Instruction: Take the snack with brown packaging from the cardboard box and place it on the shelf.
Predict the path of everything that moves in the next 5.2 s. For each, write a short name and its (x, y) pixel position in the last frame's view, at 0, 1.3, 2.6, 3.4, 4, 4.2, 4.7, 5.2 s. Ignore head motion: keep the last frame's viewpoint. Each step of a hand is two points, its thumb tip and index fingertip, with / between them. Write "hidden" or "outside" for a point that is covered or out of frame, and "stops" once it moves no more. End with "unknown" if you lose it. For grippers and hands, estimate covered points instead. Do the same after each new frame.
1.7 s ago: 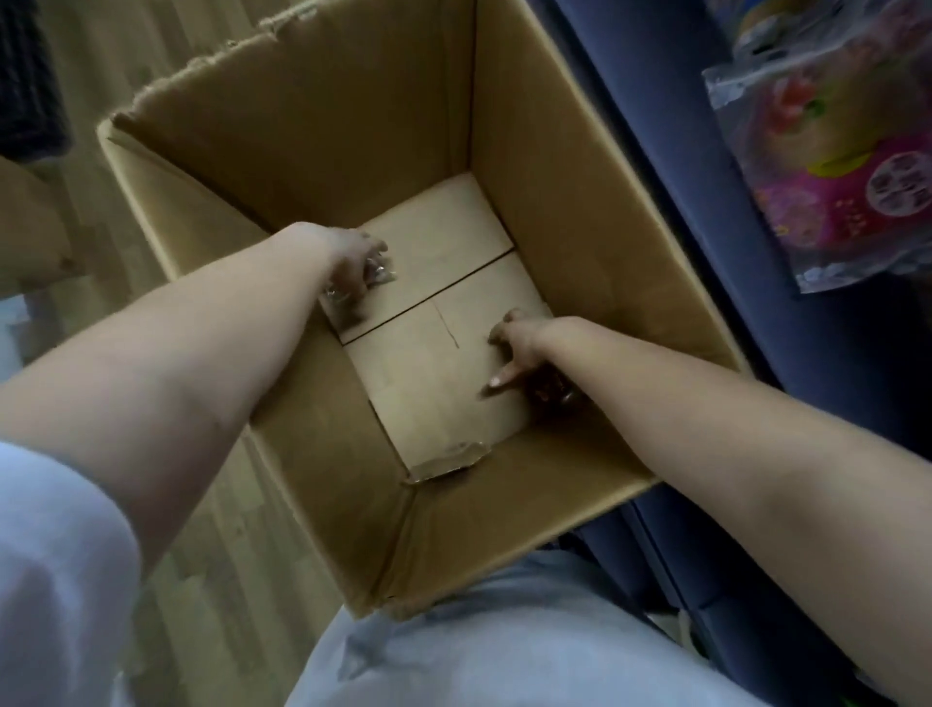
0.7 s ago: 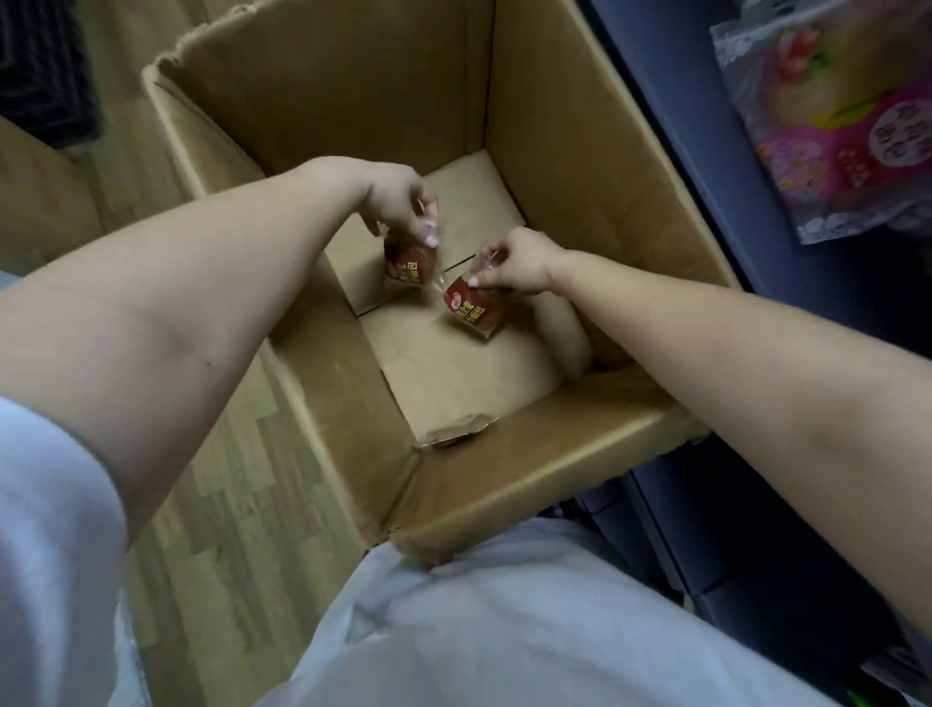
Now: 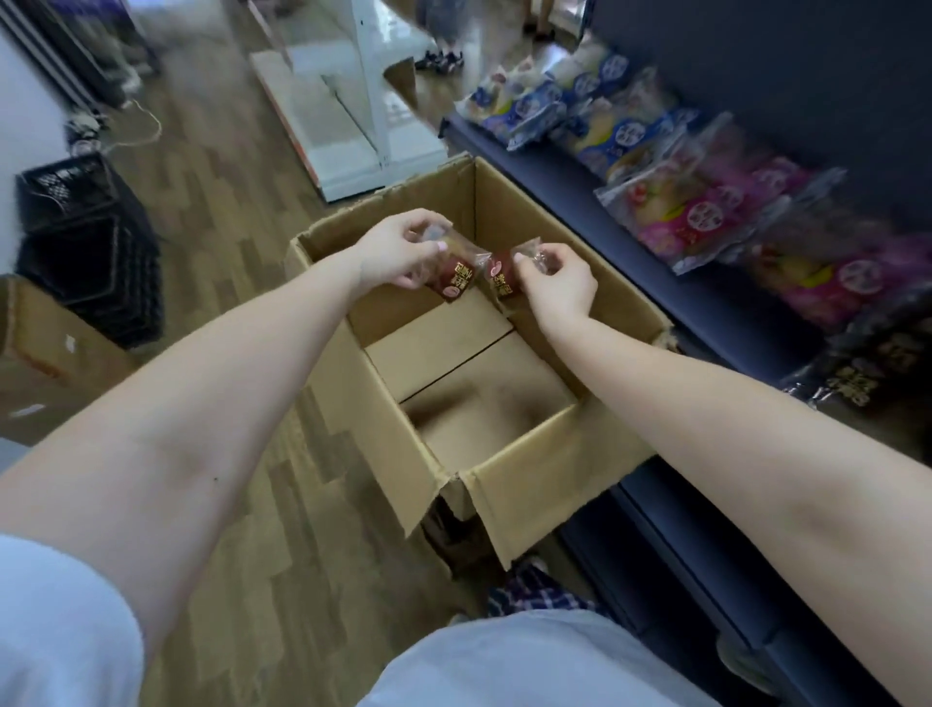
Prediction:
brown-wrapped bread snack: (511, 271) outside outside outside outside outside outside outside
left hand: (444, 243)/(453, 229) outside outside outside outside outside outside outside
right hand: (521, 254)/(530, 249) outside unknown

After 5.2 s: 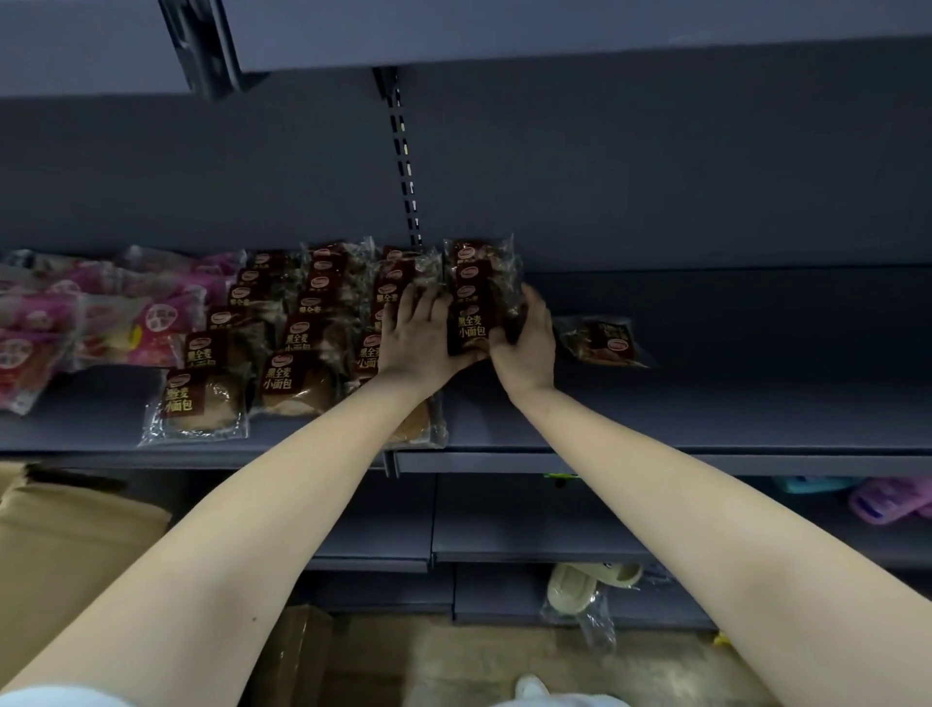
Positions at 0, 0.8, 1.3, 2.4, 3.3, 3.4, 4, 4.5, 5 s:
brown-wrapped bread snack: (604, 341) (604, 341) hidden (652, 287) (544, 323) (518, 301) (495, 347) (483, 354) (483, 344)
left hand: (483, 347)/(447, 285) (483, 348)/(451, 285) (548, 325)/(522, 267) (601, 312)/(598, 292) (519, 268)/(522, 265) (482, 262)/(486, 263) (452, 328)/(442, 295) (446, 391)/(419, 323) (402, 443)/(382, 367)
right hand: (498, 332)/(522, 284) (488, 335)/(509, 289) (610, 284)/(606, 245) (679, 303)/(675, 289) (543, 267)/(552, 263) (522, 298)/(534, 282) (526, 306)/(511, 294) (463, 366)/(489, 304) (391, 376)/(400, 351)

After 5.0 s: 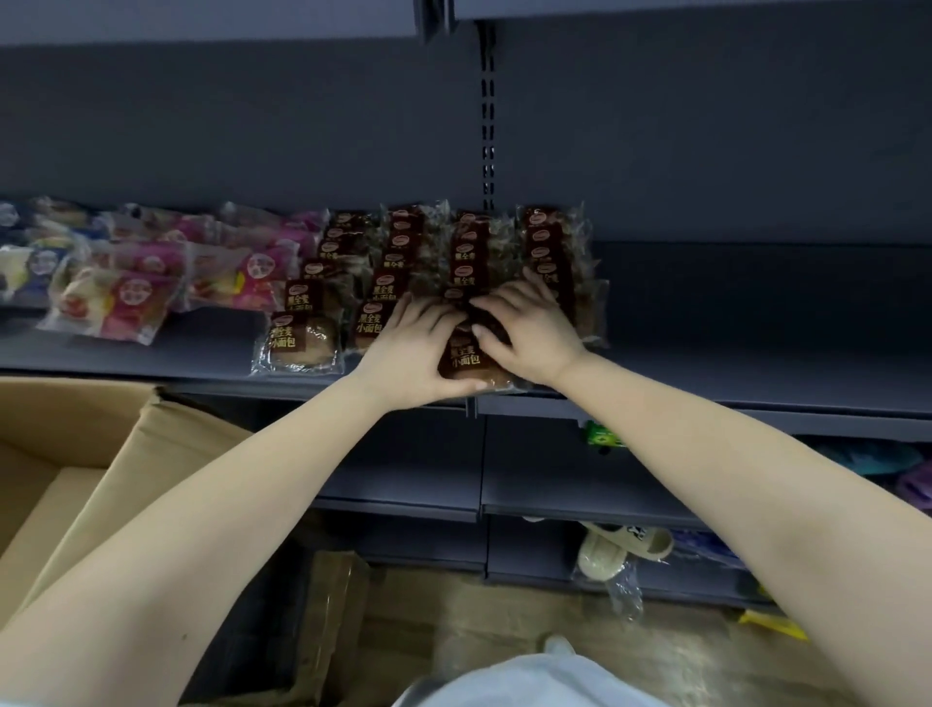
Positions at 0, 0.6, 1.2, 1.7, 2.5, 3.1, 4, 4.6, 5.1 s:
brown-wrapped bread snack: hidden hidden hidden hidden hidden (137, 631) (21, 577) outside (62, 370)
left hand: (485, 384)/(463, 318) (458, 374)/(432, 312) (436, 356)/(405, 293) (197, 371)/(155, 329) outside outside outside outside (64, 386)/(40, 388)
right hand: (478, 323)/(481, 303) (471, 357)/(482, 288) (449, 291)/(456, 253) (201, 337)/(196, 301) outside (91, 619)/(55, 626) (24, 558)/(29, 564) outside (110, 359)/(114, 351)

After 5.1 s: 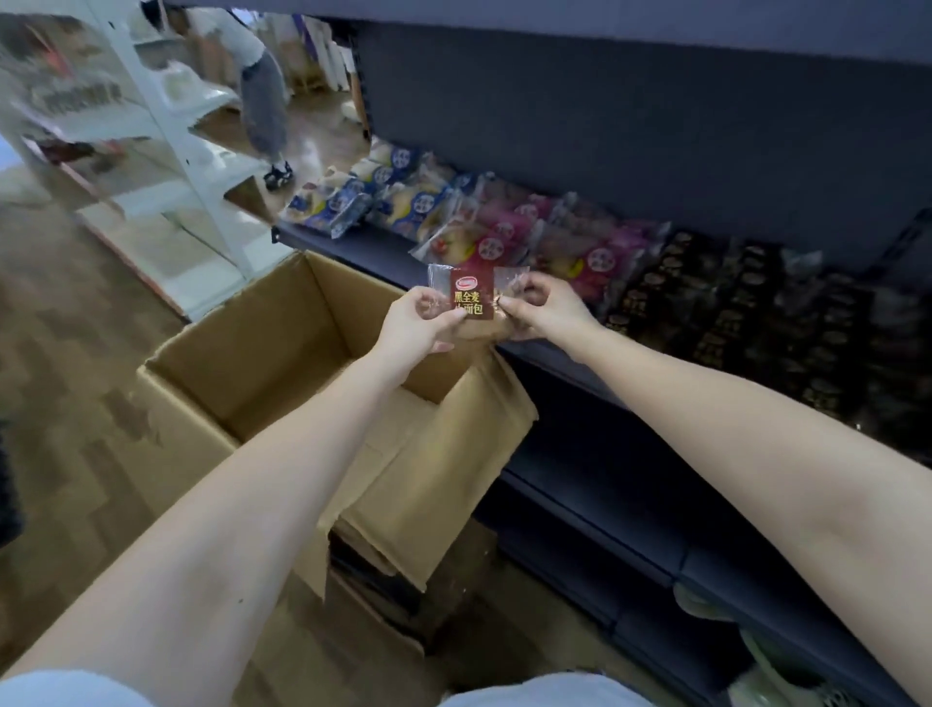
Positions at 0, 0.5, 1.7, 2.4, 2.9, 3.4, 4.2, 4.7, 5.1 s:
brown-wrapped bread snack: (473, 299) (817, 286) outside outside (931, 404) stops
left hand: (463, 311)/(446, 305) (716, 317)/(687, 292) (893, 444)/(915, 368) (898, 440)/(918, 368) (737, 354)/(724, 307) (436, 330)/(424, 296) (304, 388)/(293, 357) (398, 302)/(390, 273) (576, 264)/(560, 246)
right hand: (499, 301)/(508, 298) (815, 291)/(822, 283) outside outside (822, 313)/(813, 293) (505, 298)/(500, 274) (373, 323)/(370, 307) (458, 261)/(458, 249) (615, 258)/(619, 238)

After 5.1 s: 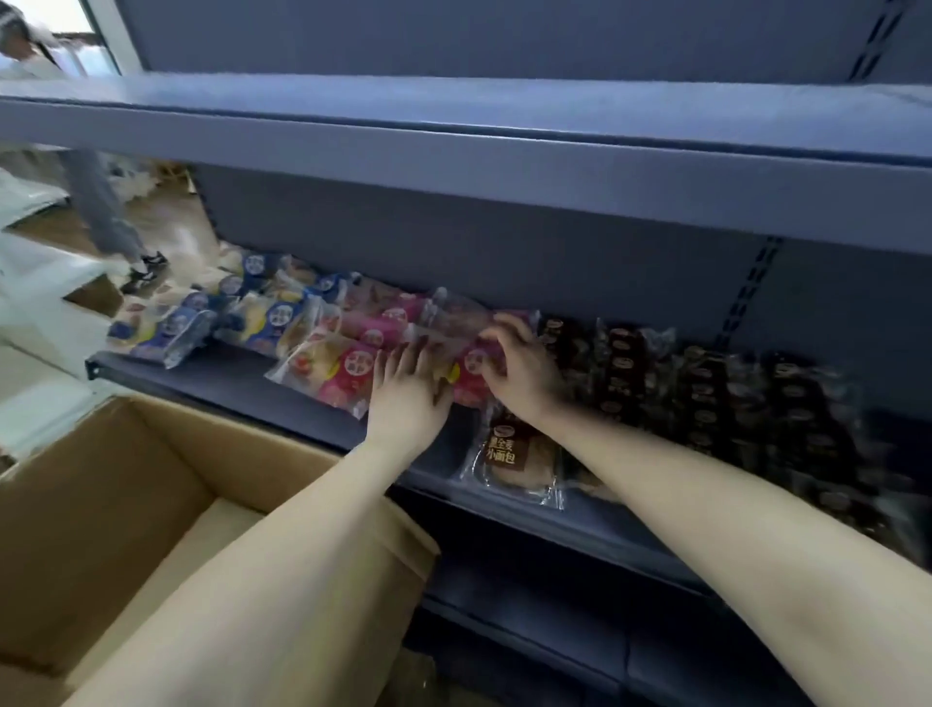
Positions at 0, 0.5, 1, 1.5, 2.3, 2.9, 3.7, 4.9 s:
left hand: (447, 381)/(432, 356) (539, 387)/(535, 344) (527, 378)/(526, 340) (470, 379)/(455, 340) (408, 358)/(377, 321) (381, 384)/(331, 349) (337, 384)/(288, 355) (41, 489)/(26, 441)
right hand: (488, 366)/(489, 344) (544, 390)/(554, 344) (553, 359)/(556, 353) (458, 346)/(467, 313) (407, 304)/(412, 284) (354, 352)/(369, 323) (304, 342)/(305, 312) (121, 415)/(149, 382)

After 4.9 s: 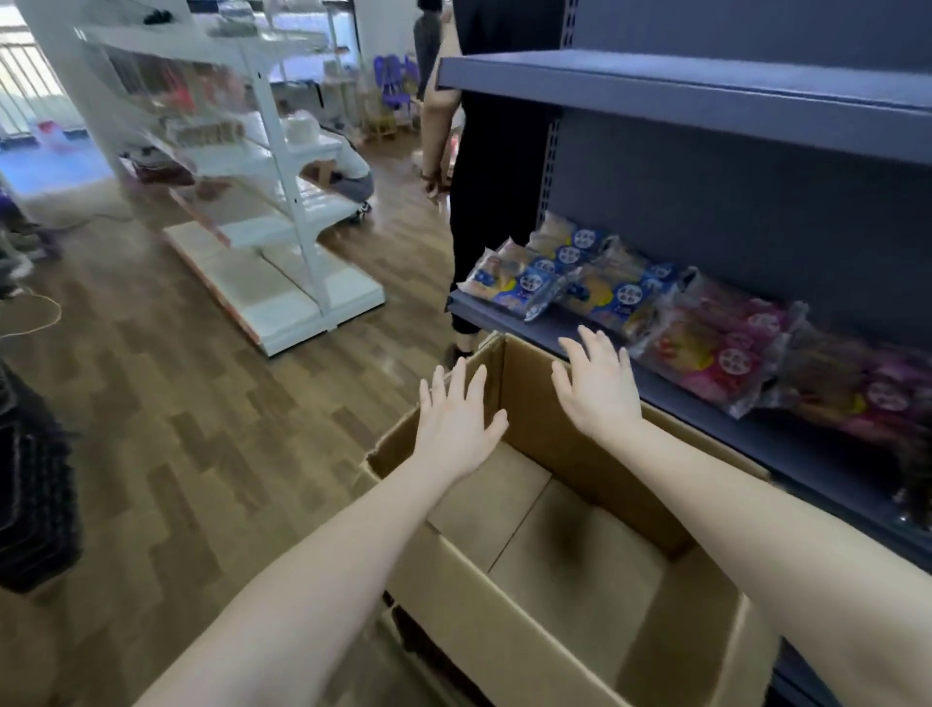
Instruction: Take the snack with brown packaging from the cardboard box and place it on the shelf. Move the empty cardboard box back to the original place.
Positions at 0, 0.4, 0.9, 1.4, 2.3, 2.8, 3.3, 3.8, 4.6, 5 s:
left hand: (500, 404)/(478, 361) (485, 360)/(462, 330) (521, 294)/(512, 264) (512, 274)/(492, 242) (534, 248)/(534, 235) (536, 255)/(533, 236) (516, 243)/(510, 225) (537, 318)/(541, 293) (557, 482)/(555, 461) (542, 441)/(535, 421)
right hand: (558, 359)/(564, 334) (557, 346)/(563, 323) (551, 310)/(575, 292) (511, 297)/(541, 275) (535, 261)/(576, 249) (538, 263)/(575, 250) (560, 261)/(585, 254) (573, 322)/(591, 321) (619, 425)/(632, 416) (579, 398)/(587, 368)

